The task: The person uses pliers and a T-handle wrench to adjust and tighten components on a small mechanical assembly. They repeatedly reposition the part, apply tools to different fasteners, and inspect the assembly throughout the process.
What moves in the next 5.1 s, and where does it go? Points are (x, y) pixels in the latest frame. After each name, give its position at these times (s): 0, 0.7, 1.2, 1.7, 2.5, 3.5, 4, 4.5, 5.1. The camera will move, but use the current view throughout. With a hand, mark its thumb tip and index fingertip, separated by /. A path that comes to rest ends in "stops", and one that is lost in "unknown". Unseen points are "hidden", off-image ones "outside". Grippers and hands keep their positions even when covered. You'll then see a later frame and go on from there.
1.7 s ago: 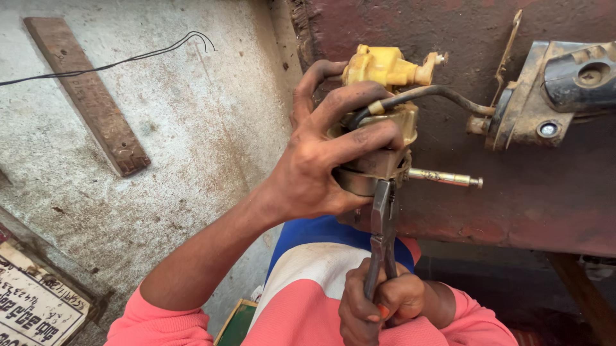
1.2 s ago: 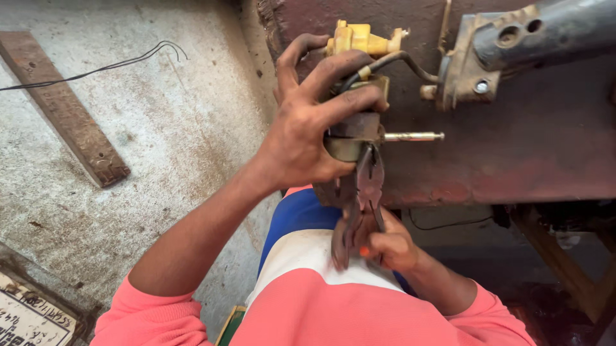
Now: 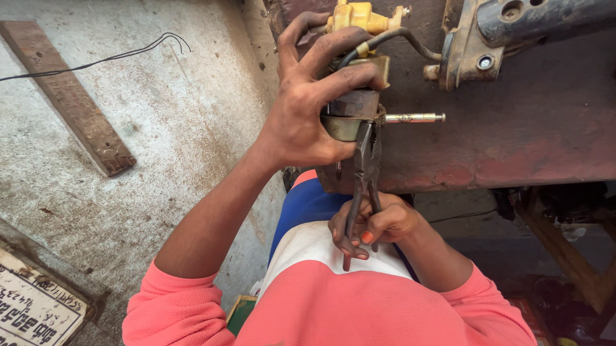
brass fan motor with yellow gearbox: (352, 88) (358, 89) (361, 96) (367, 89) (368, 96) (359, 109) (348, 137) (371, 152) (375, 143)
dark metal pliers: (365, 178) (366, 178) (369, 187) (373, 183) (371, 189) (374, 204) (493, 146) (545, 144) (545, 144)
left hand: (365, 129)/(376, 82) (364, 132)/(377, 78) (365, 140)/(374, 90) (376, 133)/(386, 75) (365, 138)/(381, 88) (356, 148)/(382, 103) (373, 166)/(360, 122) (355, 204)/(395, 150) (331, 171)/(401, 144)
right hand: (375, 242)/(341, 237) (383, 246)/(351, 245) (398, 256)/(387, 255) (396, 256)/(389, 251) (403, 257)/(391, 261) (381, 262)/(354, 259) (482, 218)/(512, 192) (438, 246)/(442, 239) (469, 248)/(482, 248)

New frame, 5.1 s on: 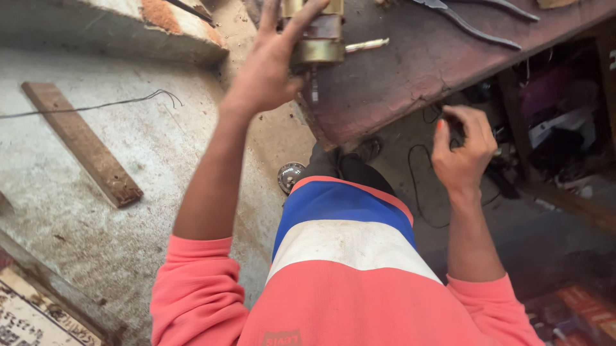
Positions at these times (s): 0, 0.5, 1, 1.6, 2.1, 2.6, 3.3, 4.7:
brass fan motor with yellow gearbox: (314, 21) (312, 27) (291, 58) (290, 68) (276, 106) (245, 113) (238, 99) (270, 128)
left hand: (297, 82)/outside (319, 80)/outside (281, 100)/(258, 3) (296, 110)/(287, 94) (265, 137)/(249, 90) (226, 148)/(229, 98) (242, 140)/(223, 81) (270, 148)/(253, 130)
right hand: (440, 121)/(446, 110) (322, 87)/(323, 15) (309, 66)/(320, 27) (321, 21)/(293, 32) (309, 77)/(286, 93) (394, 37)/outside (292, 134)/(268, 53) (453, 56)/(458, 20)

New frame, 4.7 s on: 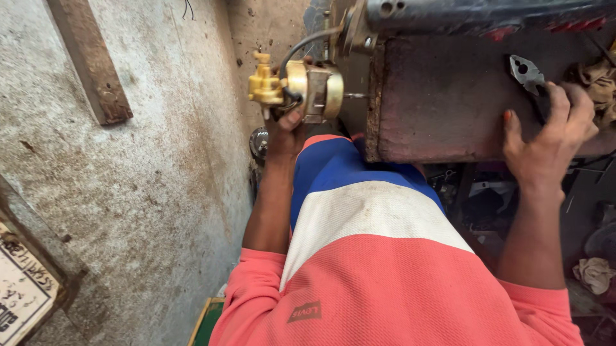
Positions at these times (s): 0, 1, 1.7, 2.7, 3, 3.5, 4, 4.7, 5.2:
dark metal pliers: (534, 85) (508, 127) (375, 136) (364, 122) (347, 128) (423, 97) (409, 91) stops
left hand: (297, 112)/(284, 82) (297, 116)/(293, 94) (300, 104)/(293, 83) (298, 97)/(293, 76) (296, 96)/(289, 75) (295, 102)/(299, 75) (284, 108)/(311, 67) (285, 92)/(307, 78) (288, 90)/(304, 70)
right hand: (514, 124)/(546, 98) (516, 152)/(522, 125) (370, 175)/(369, 170) (357, 169)/(353, 159) (354, 170)/(351, 164) (438, 120)/(457, 107) (335, 120)/(336, 123) (349, 111)/(348, 100) (320, 132)/(353, 72)

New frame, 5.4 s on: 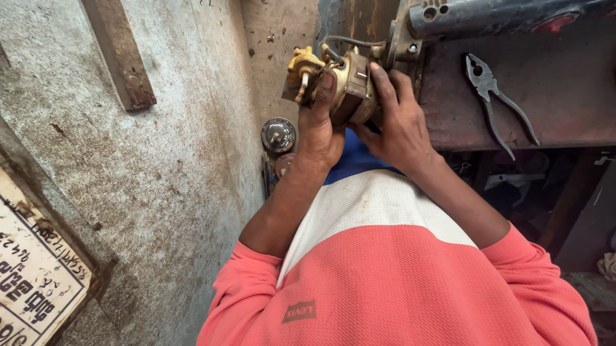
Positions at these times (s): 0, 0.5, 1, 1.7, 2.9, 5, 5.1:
brass fan motor with yellow gearbox: (339, 85) (355, 75) (329, 41) (333, 26) outside outside outside
left hand: (327, 83)/(328, 62) (344, 122)/(347, 73) (314, 80)/(338, 39) (327, 52)/(331, 20) (377, 70)/(366, 30) (340, 32)/outside (336, 34)/outside
right hand: (355, 126)/(379, 65) (374, 120)/(382, 50) (415, 63)/(434, 5) (416, 44)/(435, 5) (412, 8)/outside outside outside

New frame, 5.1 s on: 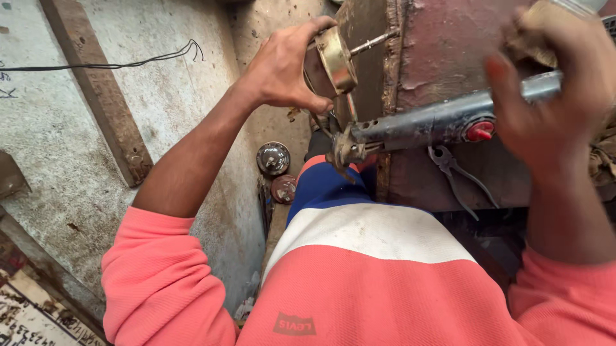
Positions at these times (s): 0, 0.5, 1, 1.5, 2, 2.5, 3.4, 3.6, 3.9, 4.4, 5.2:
brass fan motor with yellow gearbox: (318, 67) (320, 69) (322, 75) (311, 78) (311, 83) (316, 83) (319, 87) (314, 85) (316, 91) (338, 125) (341, 137)
dark metal pliers: (452, 171) (452, 171) (477, 180) (453, 179) (362, 56) (361, 40) (368, 58) (364, 64) (428, 110) (407, 139) (412, 162)
left hand: (324, 102)/(333, 19) (329, 108)/(326, 32) (322, 111)/(328, 45) (318, 101)/(322, 68) (321, 96)/(327, 80) (326, 92)/(331, 86) (328, 97)/(333, 84) (327, 93)/(333, 81) (322, 113)/(330, 69) (333, 166)/(347, 91) (334, 177)/(359, 105)
right hand: (476, 79)/(503, 43) (460, 192)/(490, 164) (477, 206)/(488, 186) (471, 232)/(455, 203) (407, 107)/(402, 80) (415, 102)/(411, 83) (414, 109)/(416, 97) (403, 108)/(407, 105) (437, 153)/(428, 151) (416, 186)/(395, 148) (419, 223)/(380, 169)

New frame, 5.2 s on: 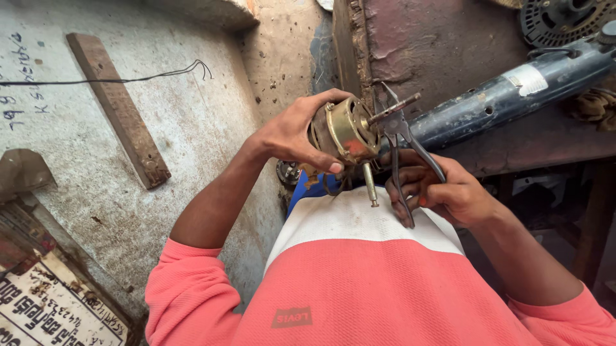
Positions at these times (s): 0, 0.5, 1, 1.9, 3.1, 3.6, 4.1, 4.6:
brass fan motor with yellow gearbox: (341, 133) (347, 127) (343, 118) (330, 104) (516, 133) (494, 115) (511, 131) (460, 134)
dark metal pliers: (401, 139) (411, 138) (450, 96) hidden outside stops
dark blue fan stand column with red buttons: (501, 99) (501, 99) (501, 99) (494, 105) outside outside outside outside
left hand: (337, 170)/(354, 101) (341, 164)/(361, 96) (337, 152)/(349, 87) (330, 124)/(326, 72) (509, 153)/(543, 148) (498, 138)/(537, 142) (532, 161)/(506, 108) (465, 119)/(428, 115)
right hand: (430, 206)/(384, 158) (440, 211)/(387, 151) (460, 178)/(422, 117) (486, 150)/(487, 103) outside outside (599, 120)/outside (542, 148)/(572, 116)

